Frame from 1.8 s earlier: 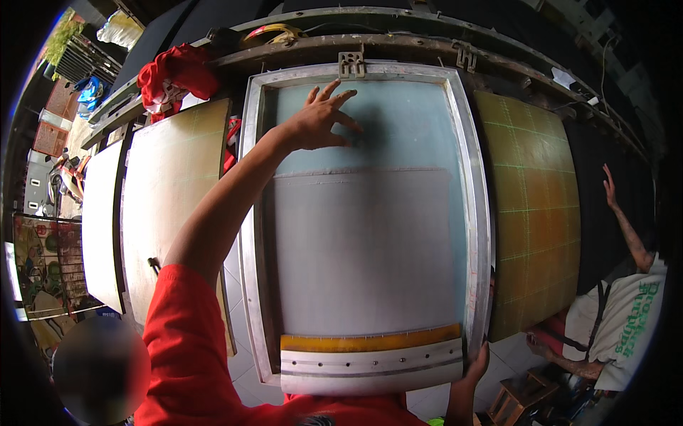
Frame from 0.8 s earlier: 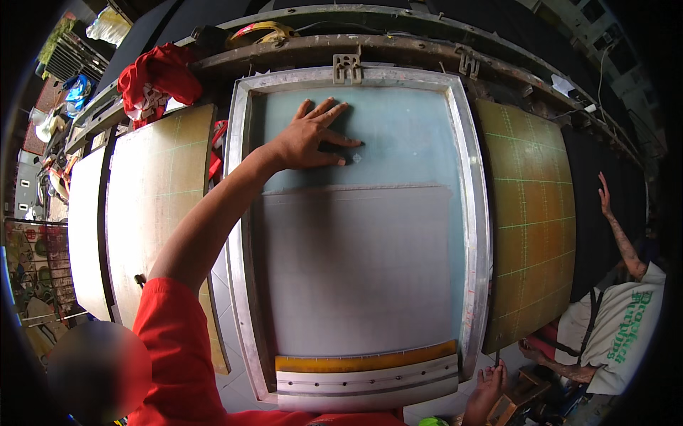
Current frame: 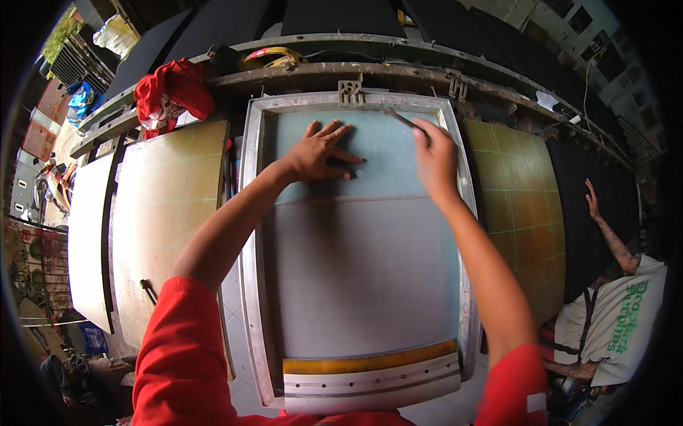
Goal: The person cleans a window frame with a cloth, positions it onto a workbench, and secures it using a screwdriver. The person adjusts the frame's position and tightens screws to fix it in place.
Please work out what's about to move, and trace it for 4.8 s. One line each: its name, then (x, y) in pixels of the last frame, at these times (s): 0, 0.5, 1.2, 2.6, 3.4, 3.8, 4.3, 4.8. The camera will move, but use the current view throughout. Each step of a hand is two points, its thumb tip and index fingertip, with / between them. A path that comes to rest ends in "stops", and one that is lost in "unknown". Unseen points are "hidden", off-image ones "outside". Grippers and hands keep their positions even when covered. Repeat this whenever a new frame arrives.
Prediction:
dark open-ended wrench: (409, 124) (441, 161) (502, 330) (510, 332) (512, 335) (512, 336) (513, 337) (527, 352)
left hand: (344, 176)/(357, 160) (321, 112)/(318, 105) (267, 97)/(267, 98) (264, 93)/(267, 96) (264, 95)/(267, 97) (260, 93)/(263, 98) (265, 91)/(266, 96) (218, 156)/(218, 153)
right hand: (420, 134)/(420, 125) (465, 182)/(457, 169) (503, 345)/(506, 334) (511, 347)/(514, 337) (512, 352)/(515, 341) (512, 354)/(515, 343) (512, 355)/(515, 344) (529, 360)/(530, 347)

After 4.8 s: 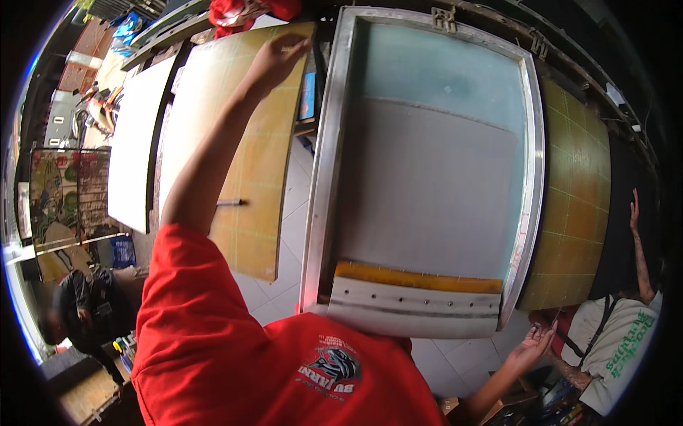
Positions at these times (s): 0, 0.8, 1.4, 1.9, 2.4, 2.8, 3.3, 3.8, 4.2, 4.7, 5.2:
dark open-ended wrench: (553, 324) (344, 232) (329, 157) (329, 160) (328, 159) (329, 165) (393, 82) (402, 1) (393, 8) outside outside
left hand: (306, 45)/(302, 45) (249, 81)/(251, 81) (360, 7)/(361, 16) (367, 12)/(371, 17) (365, 7)/(370, 12) (367, 4)/(373, 7) (368, 6)/(372, 8) (374, 6)/(377, 9) (375, 5)/(377, 8) (376, 6)/(380, 10) (372, 3)/(375, 5)
right hand: (552, 332)/(556, 321) (358, 252)/(363, 240) (326, 170)/(334, 170) (327, 173)/(333, 174) (327, 173)/(334, 174) (327, 177)/(335, 176) (397, 79)/(397, 87) outside (402, 0)/(406, 4) outside outside

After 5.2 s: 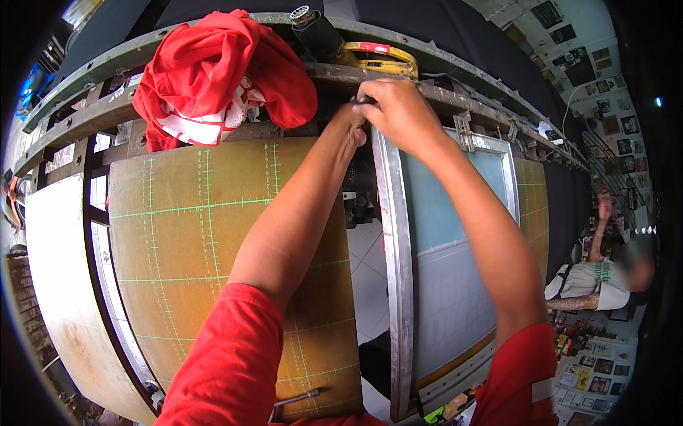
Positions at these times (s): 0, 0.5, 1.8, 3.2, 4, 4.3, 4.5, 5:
dark open-ended wrench: (364, 100) (421, 102) (397, 102) (441, 112) (398, 102) stops
right hand: (367, 101)/(374, 91) (445, 87)/(439, 92) (387, 100)/(396, 96) (446, 81)/(450, 78) (386, 119)/(398, 119) (389, 120)/(395, 118) stops

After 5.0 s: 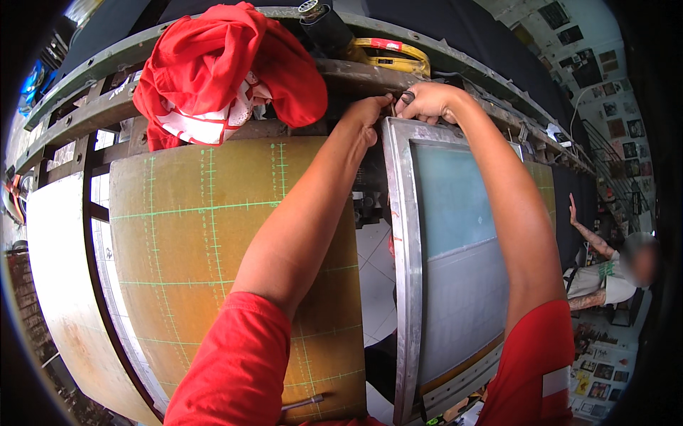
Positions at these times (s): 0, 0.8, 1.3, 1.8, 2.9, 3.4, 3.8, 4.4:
dark open-ended wrench: (407, 98) (401, 96) (439, 98) (430, 111) (380, 75) (420, 103) (424, 105) (391, 85)
right hand: (400, 118)/(400, 117) (388, 113)/(402, 115) (466, 72)/(457, 71) (453, 87)/(447, 90) (370, 78)/(384, 77) (430, 86)/(423, 91) (429, 91)/(437, 91) (384, 88)/(403, 82)

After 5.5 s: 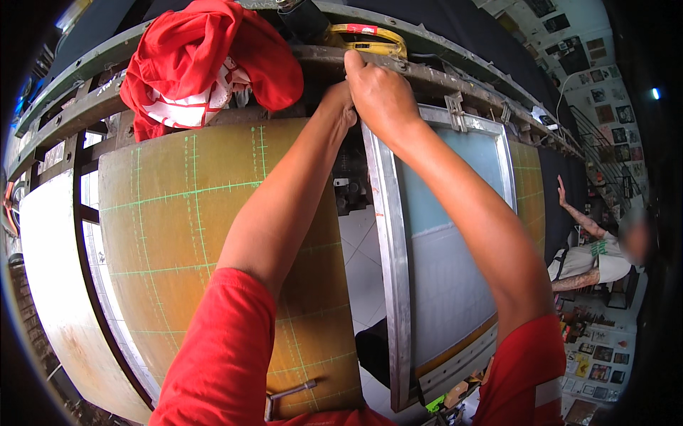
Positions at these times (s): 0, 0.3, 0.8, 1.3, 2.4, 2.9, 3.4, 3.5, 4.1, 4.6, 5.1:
aluminium screen-printing frame: (455, 245) (455, 245) (455, 245) (455, 245) (455, 245) (455, 245) (439, 243) (437, 244) (428, 243) (428, 243) (435, 245)
dark open-ended wrench: (364, 63) (363, 62) (405, 84) (399, 86) hidden (484, 344) (482, 333) (484, 335) hidden hidden hidden
left hand: (372, 76)/(377, 81) (373, 77)/(374, 82) (367, 76)/(372, 82) (369, 75)/(372, 79) (336, 62)/(347, 63) (374, 413)/(353, 386) (377, 398)/(361, 380) (364, 395)/(354, 381) (360, 397)/(356, 390) (427, 308)/(441, 277) (442, 201)/(453, 201)
right hand: (359, 74)/(361, 69) (363, 68)/(374, 57) (415, 70)/(421, 70) (402, 72)/(414, 71) (500, 381)/(495, 380) (504, 331)/(493, 323) (504, 314)/(489, 309) (504, 315)/(488, 309) (498, 318)/(486, 313) stops

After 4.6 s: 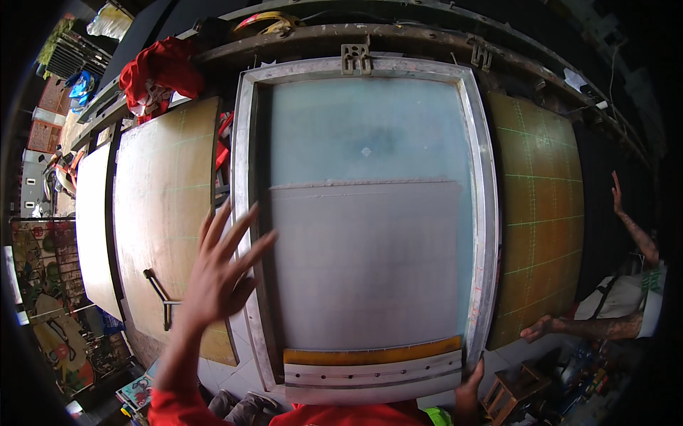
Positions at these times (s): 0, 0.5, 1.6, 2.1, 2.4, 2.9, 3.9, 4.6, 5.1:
dark open-ended wrench: hidden hidden hidden hidden hidden hidden hidden (455, 140) (418, 96)
left hand: (247, 265)/(273, 237) (331, 158)/(357, 161) (329, 157)/(355, 160) (331, 157)/(355, 161) (266, 129)/(278, 98) (252, 361)/(261, 355) (336, 76)/(319, 43) (334, 77)/(323, 48) (330, 80)/(320, 50)
right hand: (482, 354)/(471, 343) (483, 353)/(472, 341) (469, 357)/(473, 343) (463, 360)/(472, 344) (483, 350)/(472, 338) (485, 343)/(474, 331) (491, 346)/(477, 340) (449, 110)/(442, 102) (422, 87)/(411, 68)

